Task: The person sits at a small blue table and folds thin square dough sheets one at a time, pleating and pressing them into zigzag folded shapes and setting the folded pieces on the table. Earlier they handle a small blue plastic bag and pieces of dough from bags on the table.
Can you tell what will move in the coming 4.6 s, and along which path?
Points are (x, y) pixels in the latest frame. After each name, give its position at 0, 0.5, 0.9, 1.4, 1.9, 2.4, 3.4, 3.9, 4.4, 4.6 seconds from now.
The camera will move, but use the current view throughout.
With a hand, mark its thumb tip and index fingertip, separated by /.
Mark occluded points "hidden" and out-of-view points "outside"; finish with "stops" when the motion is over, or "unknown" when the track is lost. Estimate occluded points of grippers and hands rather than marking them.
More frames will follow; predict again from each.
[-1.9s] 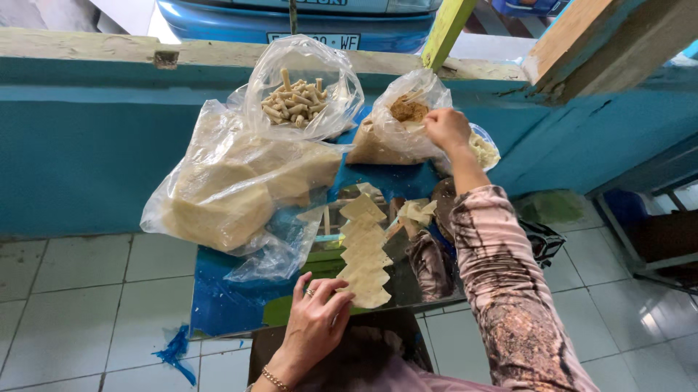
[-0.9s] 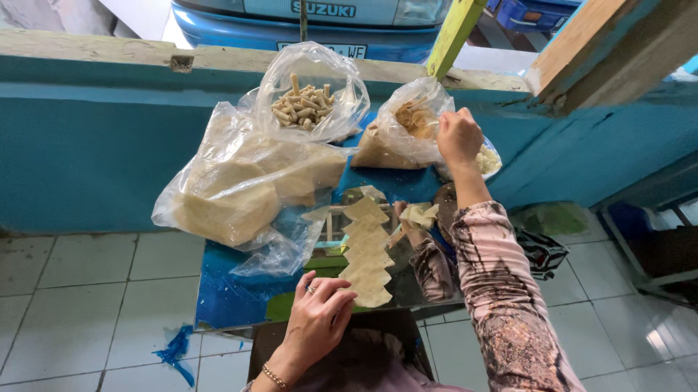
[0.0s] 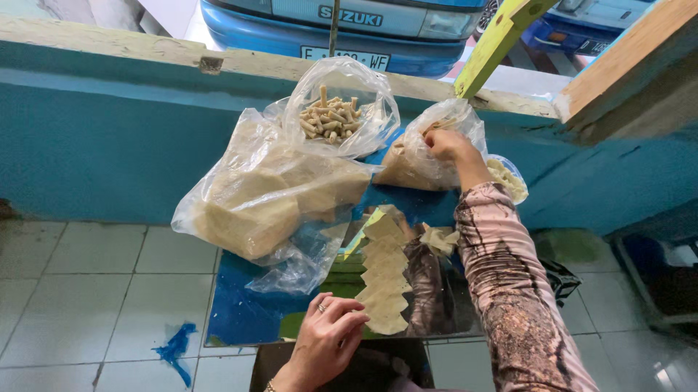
small pale plastic spoon: hidden hidden hidden hidden hidden hidden hidden (452, 149) (403, 295) (394, 302)
small rolled dough stick: hidden hidden hidden (448, 152) (443, 150) (372, 89) hidden hidden hidden hidden
left hand: (361, 327)/(365, 318) (362, 329)/(366, 322) (369, 333)/(372, 326) (367, 331)/(370, 325) (369, 327)/(370, 320) (372, 329)/(374, 323) (366, 335)/(369, 328) (367, 330)/(370, 324) (355, 311)/(361, 302) (359, 318)/(376, 302)
right hand: (428, 151)/(422, 146) (461, 119)/(452, 116) (424, 148)/(422, 144) (458, 132)/(456, 134) (459, 139)/(456, 140) (408, 97)/(405, 84) (439, 155)/(434, 151) (463, 147)/(464, 144) (413, 293)/(411, 287) (401, 309)/(398, 296)

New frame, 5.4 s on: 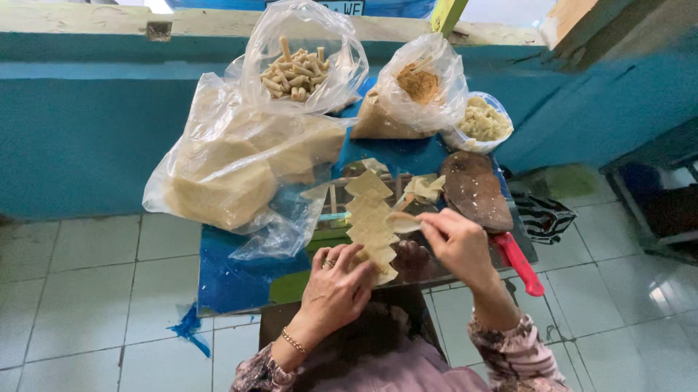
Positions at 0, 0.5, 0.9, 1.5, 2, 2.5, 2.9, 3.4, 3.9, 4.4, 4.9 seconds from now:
thin square dough wrapper: (381, 270) (374, 273) (369, 267) (369, 274) (367, 266) (369, 264) (371, 264) (366, 262) (366, 263) (368, 260) (369, 251)
left hand: (366, 288)/(371, 266) (345, 276)/(343, 270) (350, 268)/(341, 265) (360, 279)/(360, 274) (361, 269)/(359, 267) (359, 268)/(361, 267) (365, 264)/(370, 248) (361, 264)/(359, 260) (360, 263)/(357, 260) (364, 270)/(362, 264) (363, 254)/(359, 247)
right hand: (426, 224)/(422, 216) (440, 102)/(443, 87) (390, 272)/(395, 265) (378, 283)/(378, 264) (371, 273)/(371, 264) (373, 269)/(375, 262) (377, 277)/(373, 265) (371, 261)/(373, 257) (372, 268)/(374, 261) (373, 259)/(377, 256) (373, 255)/(373, 248)

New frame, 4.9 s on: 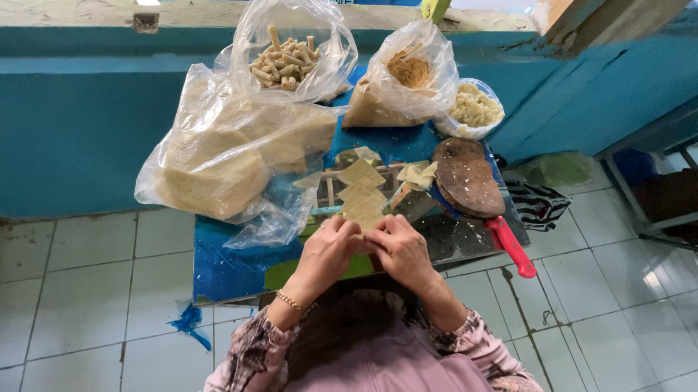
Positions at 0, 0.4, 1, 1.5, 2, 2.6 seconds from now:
thin square dough wrapper: (364, 240) (363, 241) (361, 227) (365, 231) (352, 226) (366, 200)
left hand: (358, 243)/(354, 236) (358, 239)/(352, 239) (351, 240)/(348, 215) (353, 252)/(353, 245) (352, 257)/(354, 249) (349, 261)/(347, 257)
right hand: (368, 244)/(368, 237) (370, 244)/(373, 239) (369, 239)/(368, 218) (371, 230)/(377, 209) (372, 175)/(364, 171) (377, 205)/(374, 196)

